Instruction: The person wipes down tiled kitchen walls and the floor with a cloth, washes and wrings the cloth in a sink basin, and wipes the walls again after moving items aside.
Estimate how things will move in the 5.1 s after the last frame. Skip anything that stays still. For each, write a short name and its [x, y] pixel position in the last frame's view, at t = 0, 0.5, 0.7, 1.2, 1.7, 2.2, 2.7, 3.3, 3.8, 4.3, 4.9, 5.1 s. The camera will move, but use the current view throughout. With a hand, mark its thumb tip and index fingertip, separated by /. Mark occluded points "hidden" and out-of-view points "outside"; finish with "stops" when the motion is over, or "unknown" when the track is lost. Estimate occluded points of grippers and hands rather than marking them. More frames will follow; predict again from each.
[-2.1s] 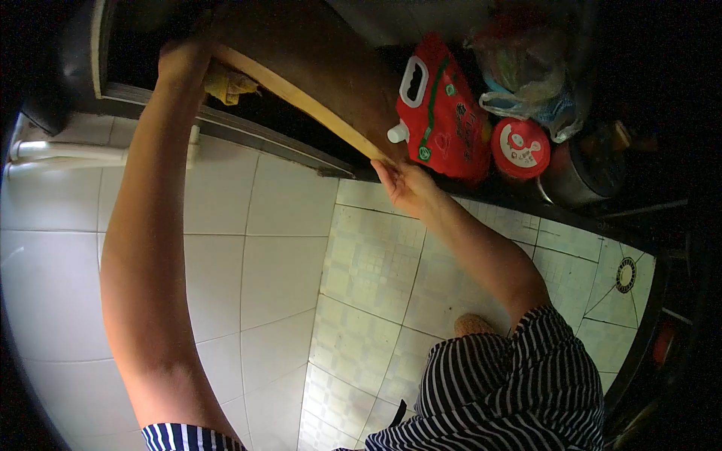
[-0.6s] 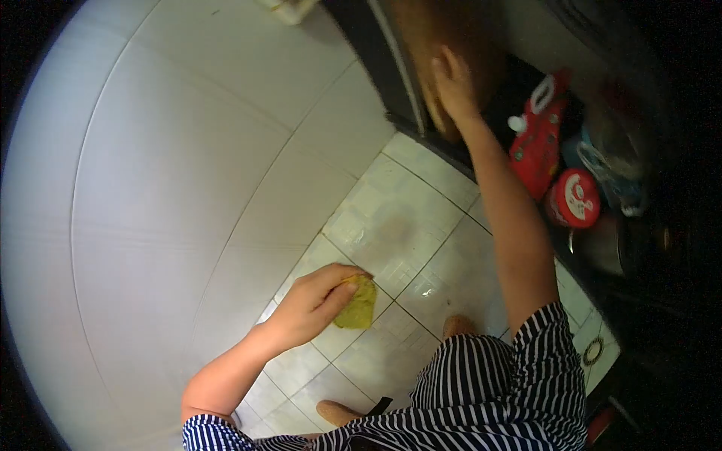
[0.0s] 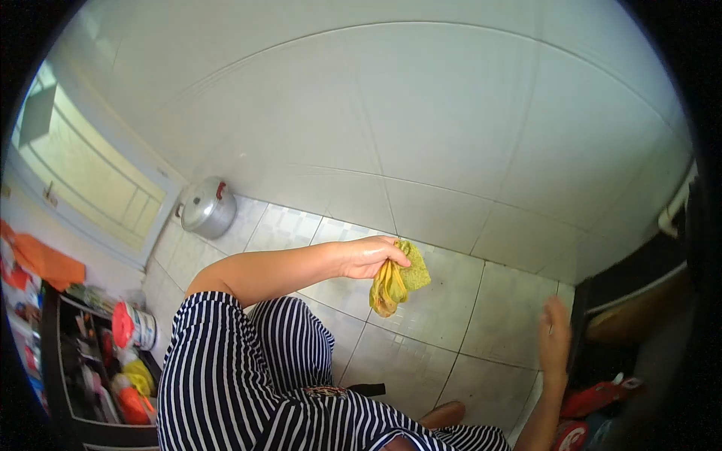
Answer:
yellow-green cleaning cloth: [398, 276] [394, 241] [342, 233] [198, 128] [214, 31] outside hidden hidden [337, 33] hidden hidden [546, 53]
left hand: [413, 255]/[418, 253] [342, 194]/[374, 206] [328, 194]/[354, 189] [189, 131]/[193, 120] [225, 28]/[211, 16] outside unknown
right hand: [546, 316]/[552, 299] [395, 229]/[398, 211] [354, 213]/[364, 193] [381, 260]/[382, 232] [397, 292]/[396, 277] [390, 300]/[390, 287] [408, 302]/[411, 287] [407, 301]/[410, 285] [396, 296]/[399, 281] [380, 292]/[387, 283] [384, 288]/[389, 279] [383, 288]/[388, 277]

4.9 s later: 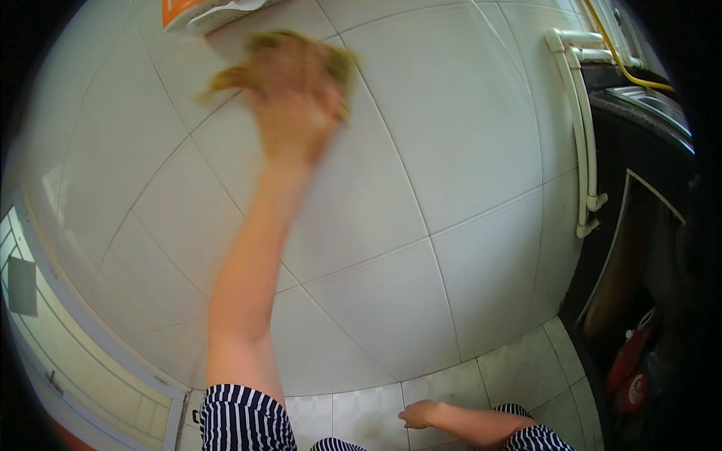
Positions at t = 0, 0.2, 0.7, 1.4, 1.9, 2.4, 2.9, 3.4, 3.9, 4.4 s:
yellow-green cleaning cloth: [293, 70] [430, 254] [428, 41] [454, 47] [465, 15] outside [419, 21] [494, 179] outside hidden
left hand: [330, 92]/[327, 57] [417, 253]/[441, 243] [456, 85]/[462, 50] [453, 41]/[463, 9] [474, 24]/outside outside [430, 34]/[432, 7] [486, 144]/[475, 129] [271, 95]/[269, 61] [270, 95]/[269, 61]
right hand: [407, 427]/[408, 420] [406, 428]/[406, 419] [409, 421]/[408, 414] [412, 414]/[411, 407] [416, 414]/[415, 406] [416, 420]/[412, 411] [422, 414]/[419, 408] [487, 175]/[473, 158] [372, 3]/outside outside

